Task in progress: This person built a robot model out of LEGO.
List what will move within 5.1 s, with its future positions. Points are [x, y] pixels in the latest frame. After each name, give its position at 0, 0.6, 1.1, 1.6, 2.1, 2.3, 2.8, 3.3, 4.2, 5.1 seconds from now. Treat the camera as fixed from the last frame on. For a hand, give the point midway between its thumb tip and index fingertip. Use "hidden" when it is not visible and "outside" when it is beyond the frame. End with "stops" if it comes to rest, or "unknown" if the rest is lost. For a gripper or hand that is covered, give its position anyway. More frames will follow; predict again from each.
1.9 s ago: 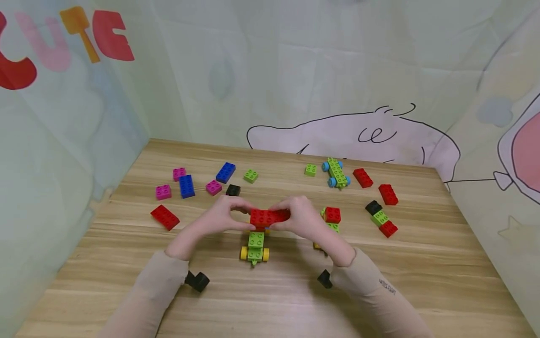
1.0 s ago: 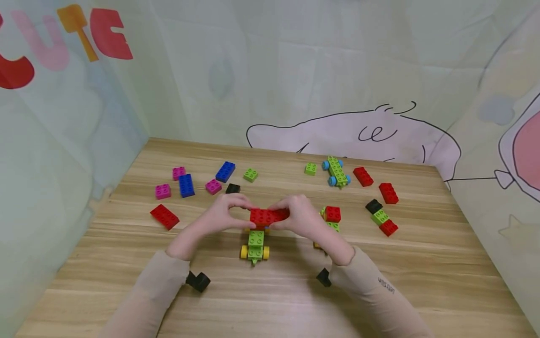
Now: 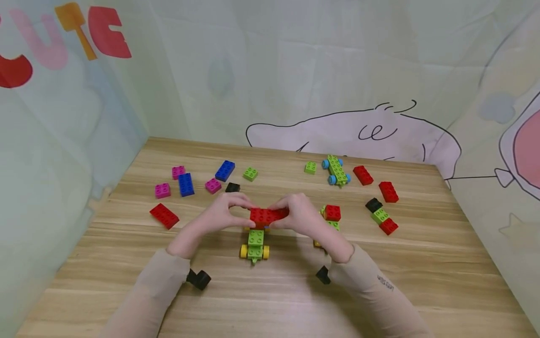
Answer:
left hand: [247, 216] [247, 216] [247, 217] [247, 217] [248, 218] [248, 218] [248, 214] [258, 204] [288, 210] [290, 223]
right hand: [259, 217] [259, 217] [259, 218] [260, 218] [260, 219] [259, 220] [258, 216] [283, 199] [320, 199] [321, 210]

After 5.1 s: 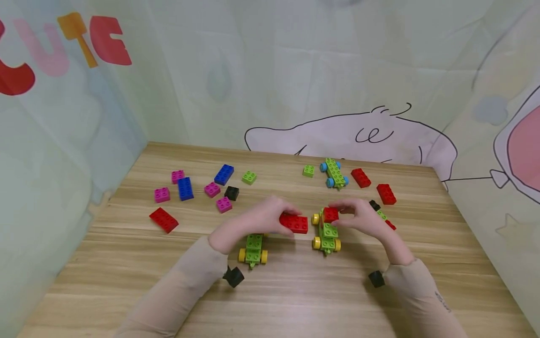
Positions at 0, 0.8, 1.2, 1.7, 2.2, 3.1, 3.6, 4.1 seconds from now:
green wheeled base with yellow wheels and red brick: [328, 231] [316, 233] [310, 238] [306, 240] stops
right hand: [319, 213] [307, 214] [300, 218] [295, 222] [295, 223] [293, 222] [299, 216] [298, 217]

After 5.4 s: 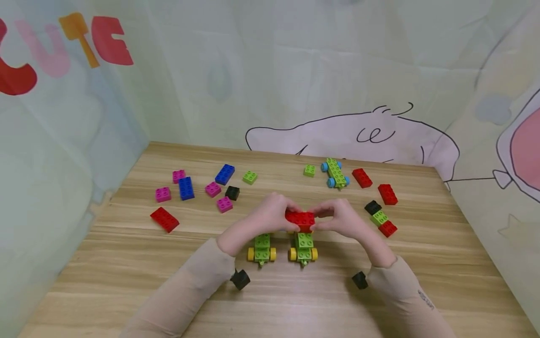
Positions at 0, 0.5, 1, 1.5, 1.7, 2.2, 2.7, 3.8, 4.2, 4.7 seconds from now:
green wheeled base with yellow wheels: [262, 244] [262, 244] [262, 244] [262, 243] [264, 241] [273, 236] stops
green wheeled base with yellow wheels and red brick: [304, 242] [304, 242] [304, 242] [304, 242] [305, 241] [313, 238] stops
left hand: [291, 221] [288, 218] [269, 217] [263, 220] [264, 218] [273, 214] [272, 214] [260, 207] [241, 189] [231, 180]
right hand: [299, 218] [299, 218] [285, 219] [282, 219] [283, 218] [291, 214] [290, 213] [282, 214] stops

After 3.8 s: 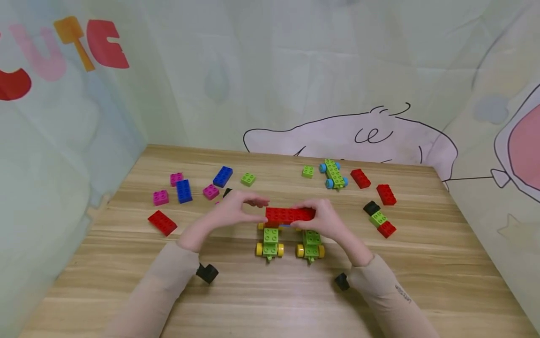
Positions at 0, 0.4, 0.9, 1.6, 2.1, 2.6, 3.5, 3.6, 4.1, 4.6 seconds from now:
left hand: [258, 209] [239, 191] [229, 182] [225, 186] [224, 187] [225, 186] [230, 192] [230, 192] [230, 195] [231, 188]

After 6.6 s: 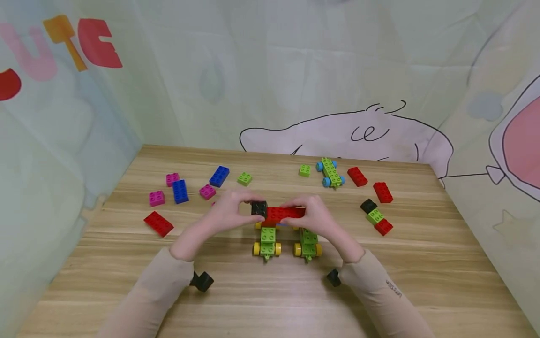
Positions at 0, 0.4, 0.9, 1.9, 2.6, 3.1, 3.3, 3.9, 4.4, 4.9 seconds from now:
left hand: [256, 209] [257, 209] [257, 208] [258, 210] [258, 210] [258, 210] [261, 209] [285, 209] [287, 214] [287, 214]
right hand: [270, 213] [270, 213] [270, 213] [270, 213] [270, 213] [270, 213] [271, 211] [305, 195] [347, 187] [357, 193]

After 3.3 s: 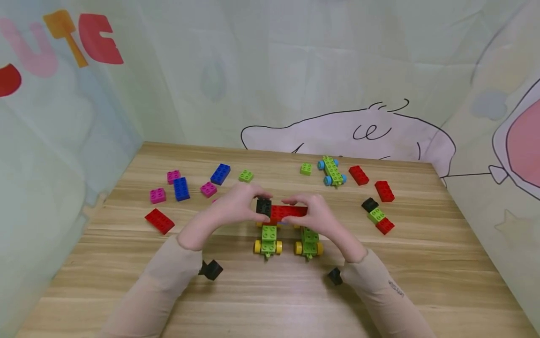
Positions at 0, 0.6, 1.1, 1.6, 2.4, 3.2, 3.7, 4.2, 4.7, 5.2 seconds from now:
small black square brick: [370, 205] [370, 205] [370, 205] [370, 205] [368, 205] [366, 203] [363, 195] [344, 194] [330, 202] [326, 208]
left hand: [263, 208] [286, 207] [289, 212] [288, 213] unknown
right hand: [272, 210] [306, 194] [348, 186] [359, 192] [356, 202] [353, 201] [350, 194] [332, 192] [316, 199] [312, 208]

